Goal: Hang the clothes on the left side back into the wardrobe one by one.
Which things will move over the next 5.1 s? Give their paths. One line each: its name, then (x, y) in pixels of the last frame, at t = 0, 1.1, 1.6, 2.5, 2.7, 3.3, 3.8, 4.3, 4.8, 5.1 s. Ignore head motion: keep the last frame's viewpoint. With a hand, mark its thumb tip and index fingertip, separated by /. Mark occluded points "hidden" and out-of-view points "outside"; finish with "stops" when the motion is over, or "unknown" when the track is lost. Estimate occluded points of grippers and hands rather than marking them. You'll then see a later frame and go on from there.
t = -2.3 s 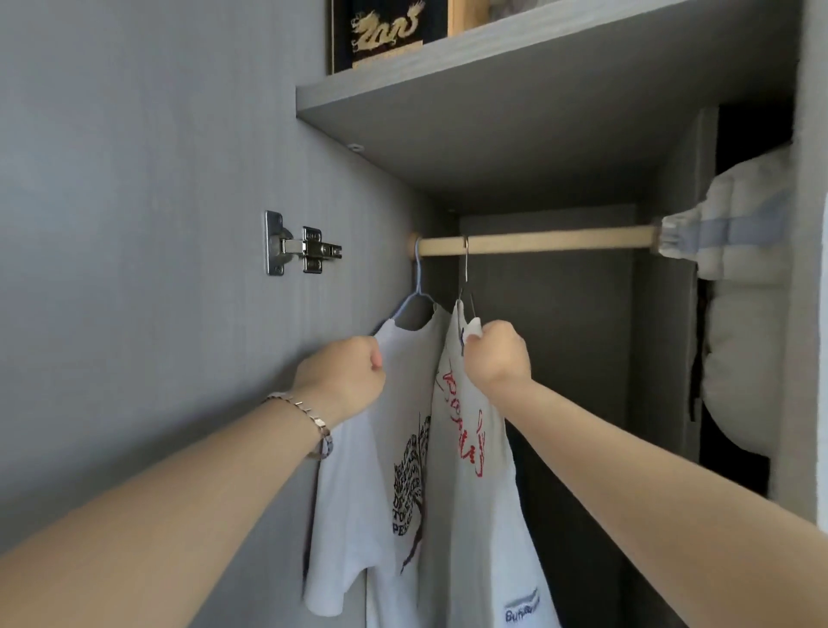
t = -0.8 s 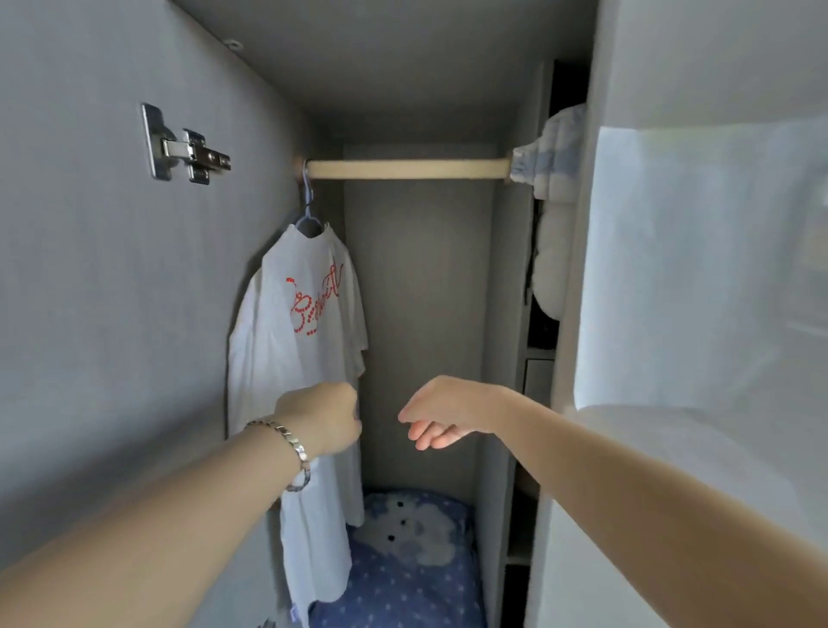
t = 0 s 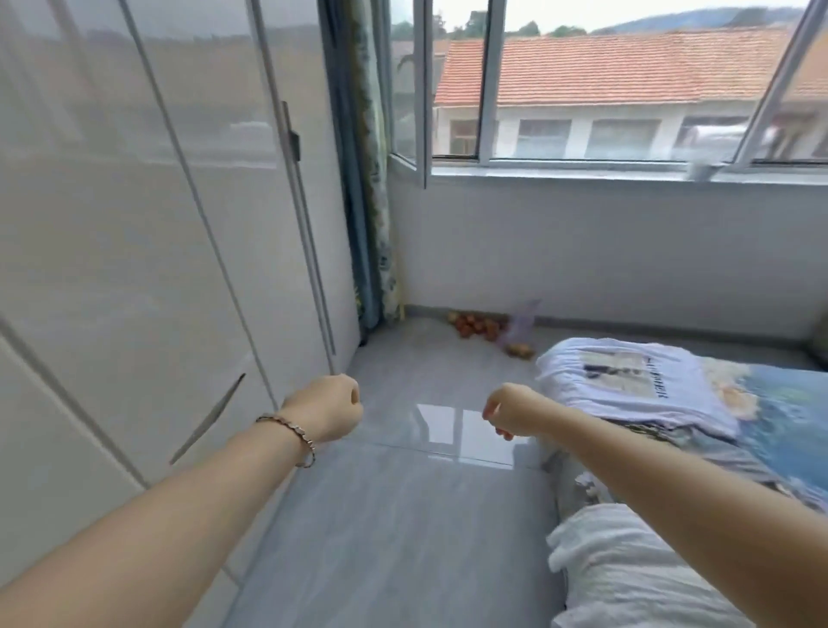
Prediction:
white SUMMER T-shirt on hanger: (627, 378) (627, 378) (627, 378) (629, 374) (634, 341) (574, 265) (496, 268) (335, 352) outside outside
left hand: (337, 404)/(341, 415) (601, 300)/(606, 302) (644, 318)/(644, 325) (640, 332)/(641, 337) (627, 303)/(629, 306) (525, 234)/(528, 238) (423, 248)/(428, 251) (173, 379)/(191, 392) unknown
right hand: (487, 414)/(478, 428) (712, 373)/(702, 371) (716, 382)/(708, 384) (708, 364)/(716, 359) (685, 311)/(694, 316) (583, 209)/(581, 212) (480, 201)/(489, 210) (281, 228)/(307, 236) outside unknown

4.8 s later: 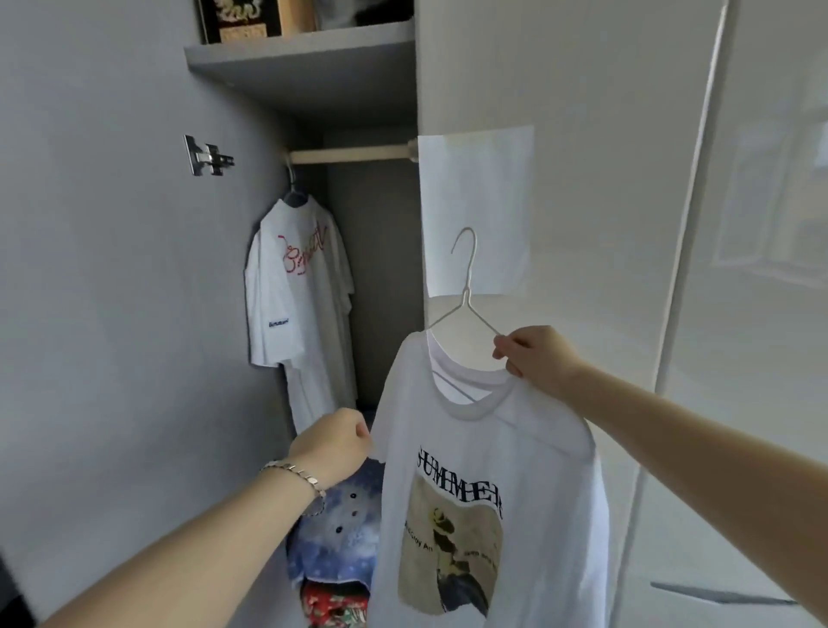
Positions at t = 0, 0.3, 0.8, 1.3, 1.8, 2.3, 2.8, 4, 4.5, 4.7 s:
white SUMMER T-shirt on hanger: (472, 531) (376, 432) (336, 316) (325, 294) (296, 299) (296, 299) hidden hidden hidden hidden
left hand: (358, 434)/(366, 452) (306, 362)/(314, 371) (270, 251)/(279, 255) (257, 238)/(264, 241) (268, 249)/(273, 251) (397, 389)/(395, 397) outside unknown
right hand: (504, 340)/(504, 365) (382, 290)/(381, 308) (327, 207)/(330, 215) (300, 205)/(301, 207) (306, 239)/(304, 244) (416, 402)/(408, 408) unknown

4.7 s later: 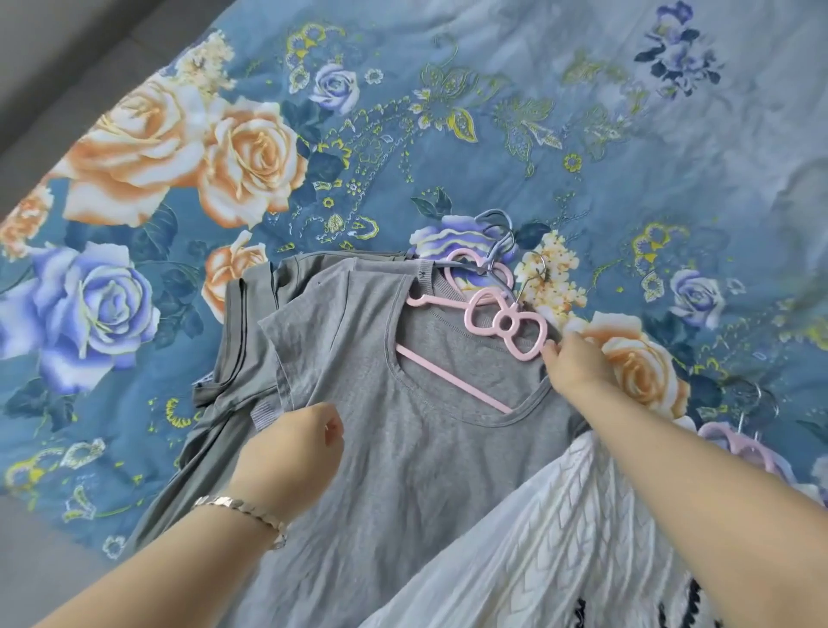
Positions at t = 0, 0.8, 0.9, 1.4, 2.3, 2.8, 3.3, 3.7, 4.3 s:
grey scoop-neck top on pink bow hanger: (414, 460) (375, 530) (354, 562) (361, 546) (375, 515) outside hidden hidden hidden
left hand: (327, 416)/(341, 423) (176, 602)/outside outside (259, 482)/(227, 394) (307, 377)/(300, 376) unknown
right hand: (550, 339)/(564, 348) (498, 320)/(487, 308) (520, 351)/(509, 352) (492, 420)/(482, 410) (607, 378)/(599, 368) unknown

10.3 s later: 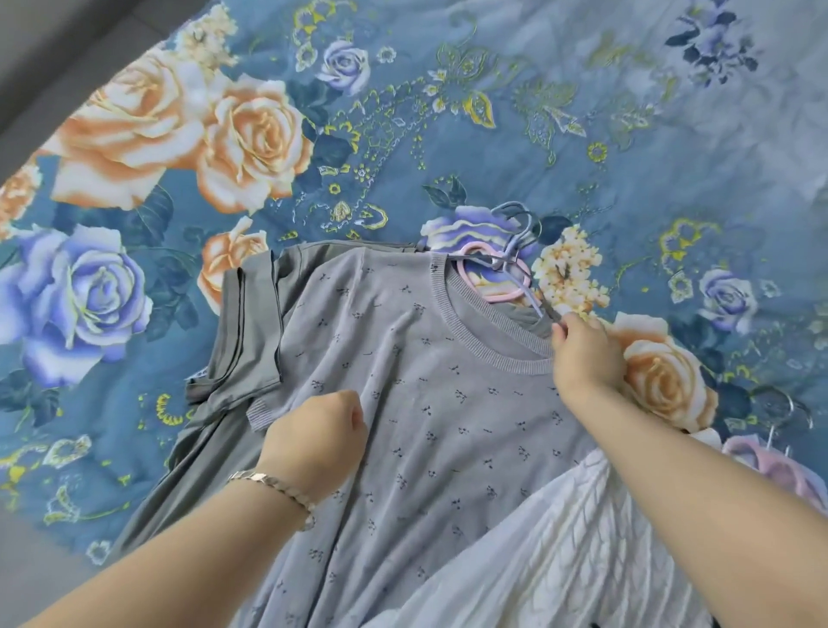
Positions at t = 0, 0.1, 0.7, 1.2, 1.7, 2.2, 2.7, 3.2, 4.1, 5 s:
grey patterned knit top on metal hanger: (427, 440) (432, 441) (385, 515) hidden hidden hidden hidden hidden hidden hidden
left hand: (346, 401)/(356, 417) (347, 407)/(355, 423) (246, 515)/(267, 528) unknown
right hand: (560, 324)/(566, 332) (574, 338)/(574, 344) (554, 382)/(574, 428) unknown

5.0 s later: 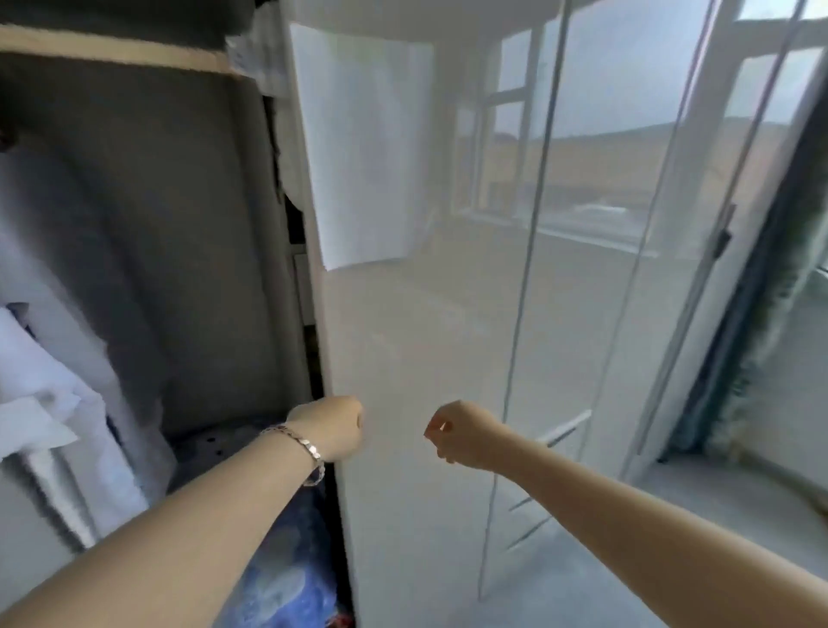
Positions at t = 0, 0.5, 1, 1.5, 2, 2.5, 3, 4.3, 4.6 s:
grey-green T-shirt with tag on hanger: hidden outside outside outside outside outside outside outside (821, 593)
left hand: (343, 420)/(344, 435) outside outside outside outside outside outside outside (713, 530)/(738, 548)
right hand: (421, 426)/(413, 441) outside unknown

